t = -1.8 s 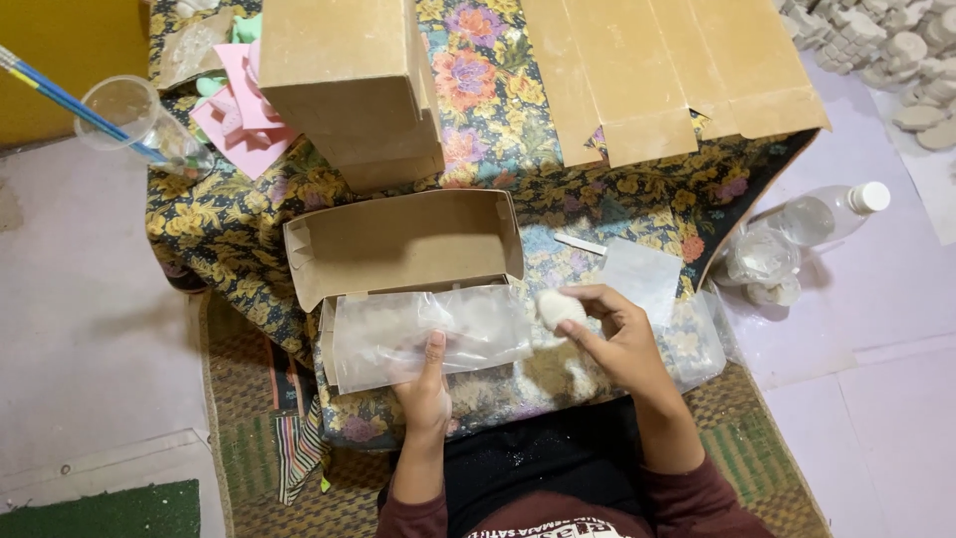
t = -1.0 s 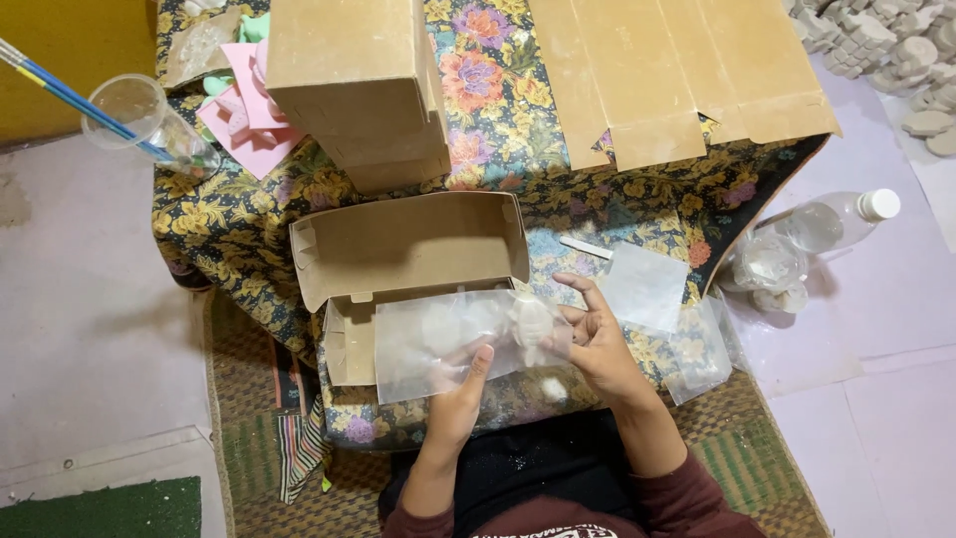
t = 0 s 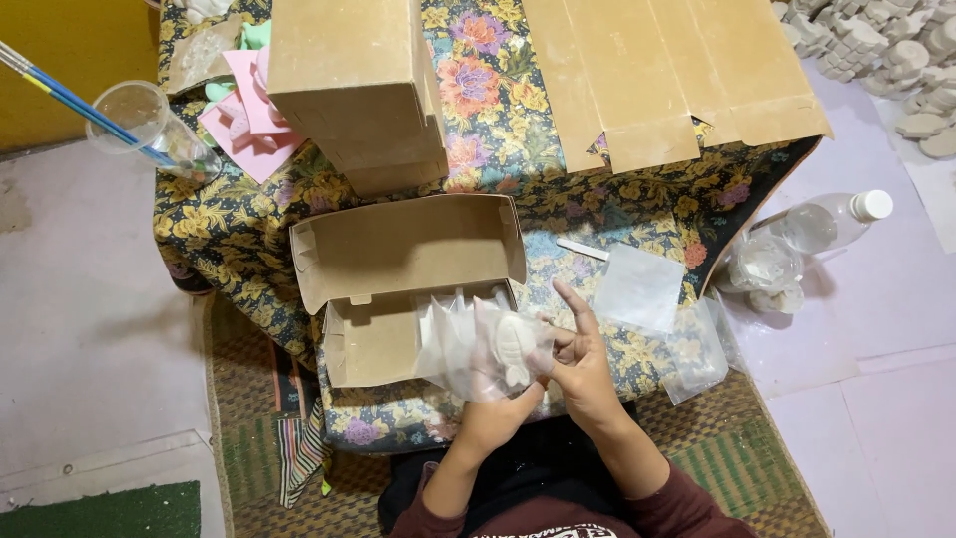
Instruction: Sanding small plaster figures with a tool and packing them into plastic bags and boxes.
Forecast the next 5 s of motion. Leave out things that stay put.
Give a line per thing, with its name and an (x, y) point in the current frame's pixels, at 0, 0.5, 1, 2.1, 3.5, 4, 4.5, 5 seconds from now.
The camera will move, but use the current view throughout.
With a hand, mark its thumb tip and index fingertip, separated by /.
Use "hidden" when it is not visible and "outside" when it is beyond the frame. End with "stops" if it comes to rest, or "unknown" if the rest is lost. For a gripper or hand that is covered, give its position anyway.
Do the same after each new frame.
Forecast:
clear plastic bag: (481, 344) (494, 345) (478, 347) (483, 335) (526, 350) (543, 325) (502, 311) (535, 333)
white plaster turtle figure: (515, 342) (537, 353) (496, 335) (511, 321) (521, 349) (528, 346) (516, 324) (541, 360)
left hand: (548, 376)/(475, 306) (452, 346)/(456, 299) (456, 348)/(490, 323) (464, 366)/(473, 304) (509, 315)/(505, 324) (540, 344)/(539, 341) (490, 326)/(500, 324) (522, 345)/(518, 357)
right hand: (525, 355)/(556, 281) (555, 356)/(558, 268) (516, 341)/(536, 266) (545, 309)/(543, 335) (544, 322)/(545, 318) (554, 295)/(569, 310) (541, 339)/(534, 326) (554, 314)/(552, 320)

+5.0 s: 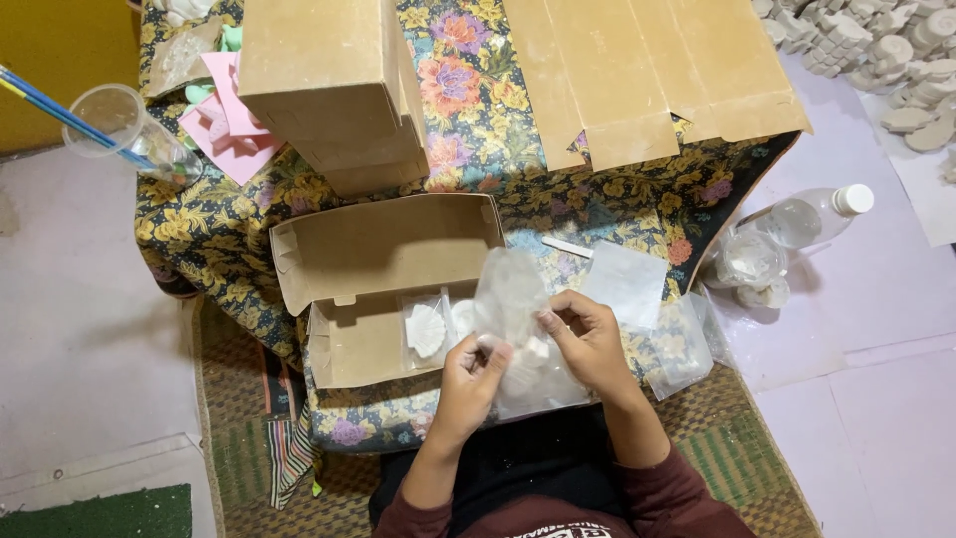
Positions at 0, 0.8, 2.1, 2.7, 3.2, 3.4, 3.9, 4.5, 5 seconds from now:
clear plastic bag: (520, 332) (557, 311) (537, 328) (567, 350) (583, 311) (556, 323) (575, 314) (581, 289) (582, 283)
white plaster turtle figure: (526, 359) (512, 311) (476, 318) (512, 360) (518, 354) (525, 352) (530, 346) hidden hidden
left hand: (507, 343)/(504, 356) (501, 333)/(512, 366) (505, 354)/(482, 321) (537, 383)/(529, 367) (533, 351)/(529, 341) (570, 362)/(524, 305) (550, 305)/(536, 293) (567, 327)/(526, 265) (544, 318)/(533, 287)
right hand: (538, 312)/(536, 318) (523, 342)/(538, 358) (577, 319)/(560, 332) (627, 303)/(586, 317) (598, 319)/(584, 323) (592, 315)/(576, 316) (607, 313)/(601, 314) (601, 320)/(639, 275) (602, 313)/(607, 299)

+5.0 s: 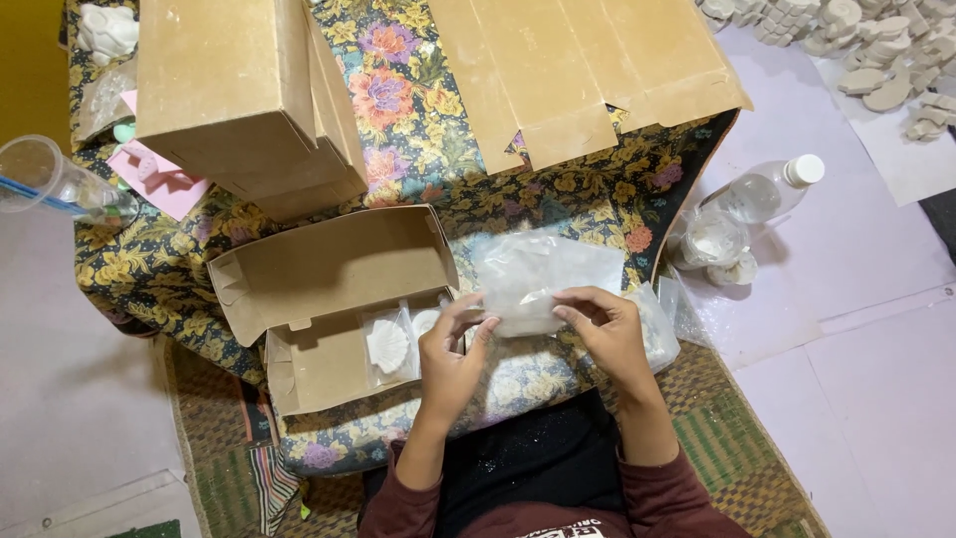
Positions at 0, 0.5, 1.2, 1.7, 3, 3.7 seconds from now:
clear plastic bag: (530, 284) (522, 311) (527, 321) (522, 320) (519, 335) (310, 355)
white plaster turtle figure: hidden hidden hidden (513, 321) hidden (309, 357)
left hand: (495, 323)/(480, 293) (504, 331)/(505, 327) (495, 331)/(504, 330) (485, 320)/(488, 307) (511, 341)/(521, 332) (315, 411)/(309, 399)
right hand: (555, 312)/(558, 297) (558, 323)/(559, 319) (557, 320)/(557, 314) (544, 335)/(540, 302) (532, 342)/(533, 330) (360, 345)/(357, 342)

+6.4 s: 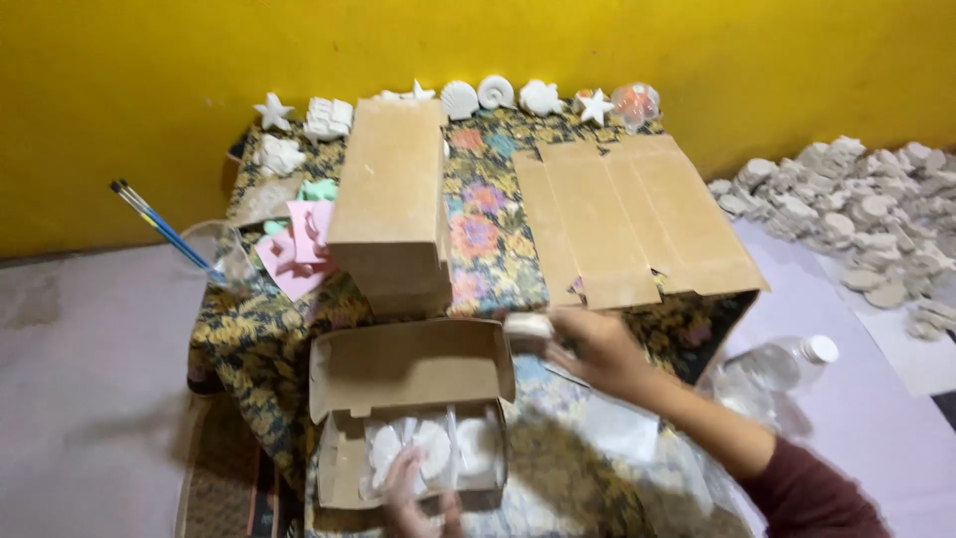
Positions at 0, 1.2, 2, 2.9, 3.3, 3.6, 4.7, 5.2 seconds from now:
thin white sanding tool: (565, 374) hidden (547, 310) (517, 312) (507, 335) (509, 325) (514, 307) (515, 304)
round plaster spiral shell figure: (527, 329) (500, 334) (506, 326) (502, 320) stops
left hand: (468, 488)/(443, 449) (461, 299)/(534, 296) (474, 285)/(543, 304) (471, 287)/(527, 295) (467, 286)/(525, 294) (459, 286)/(520, 293) (464, 286)/(521, 293) (467, 286)/(525, 298)
right hand: (535, 342)/(536, 324) (586, 316)/(588, 312) (554, 308)/(575, 313) (526, 313)/(542, 314) (521, 328)/(536, 326) (521, 313)/(541, 318) stops

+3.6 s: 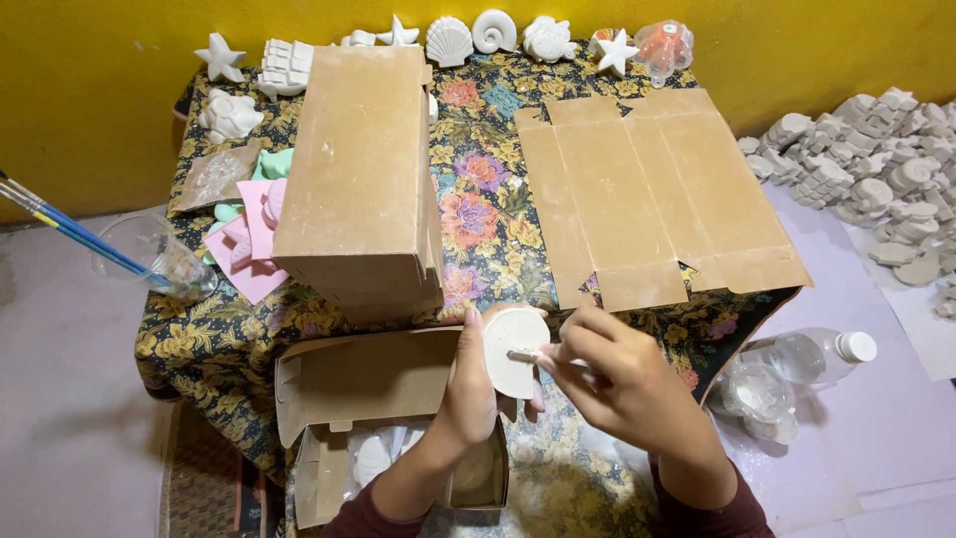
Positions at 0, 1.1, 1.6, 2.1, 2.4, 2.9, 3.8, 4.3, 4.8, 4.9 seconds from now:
thin white sanding tool: (527, 356) (535, 334) (536, 332) (525, 361) (531, 346) (534, 351) (526, 390) (537, 375) (539, 366) (537, 413)
round plaster spiral shell figure: (515, 350) (515, 353) (517, 356) (524, 361) (527, 365) (529, 369) stops
left hand: (469, 310)/(541, 315) (474, 313)/(544, 319) (478, 313)/(548, 325) (487, 312)/(555, 335) (495, 314)/(560, 340) (499, 318)/(566, 345) (505, 324)/(565, 355) (502, 322)/(564, 351) stops
right hand: (546, 355)/(570, 362) (546, 345)/(571, 355) (543, 349)/(570, 359) (539, 359)/(563, 365) (543, 359)/(566, 363) (546, 366)/(572, 368) (543, 389)/(567, 388) (553, 385)/(581, 382) (563, 379)/(576, 384) (559, 402)/(574, 408)

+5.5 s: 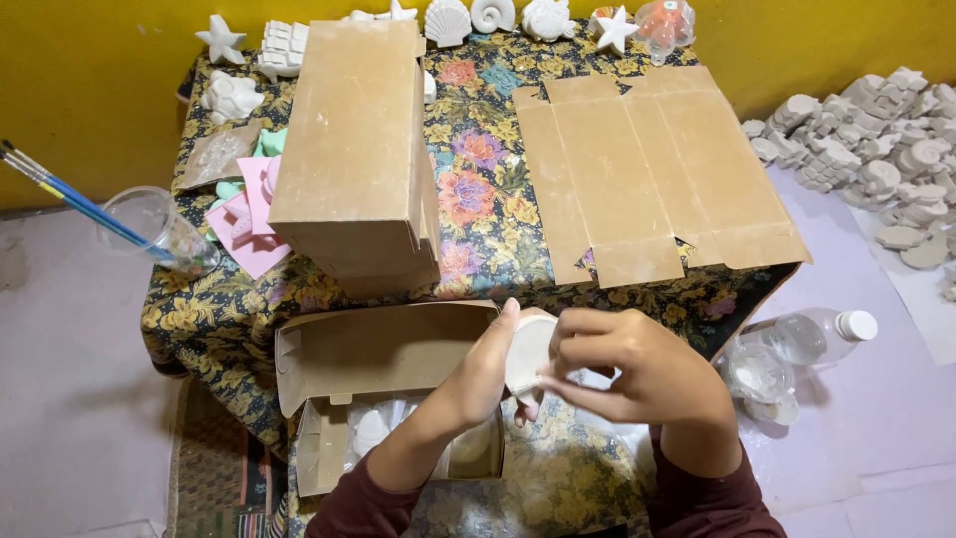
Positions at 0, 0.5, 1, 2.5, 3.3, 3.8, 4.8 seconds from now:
thin white sanding tool: (526, 387) (525, 392) (524, 389) (507, 359) (510, 334) (505, 333) (507, 326)
round plaster spiral shell figure: (527, 354) (527, 355) (527, 352) (513, 334) stops
left hand: (509, 304)/(568, 337) (510, 303)/(564, 350) (513, 308)/(562, 359) (467, 298)/(527, 288) (473, 303)/(532, 296) stops
right hand: (545, 374)/(562, 381) (535, 377)/(550, 386) (538, 383)/(557, 390) (525, 357)/(528, 367) (520, 348)/(528, 355) (510, 343)/(527, 338) (511, 339)/(526, 329)

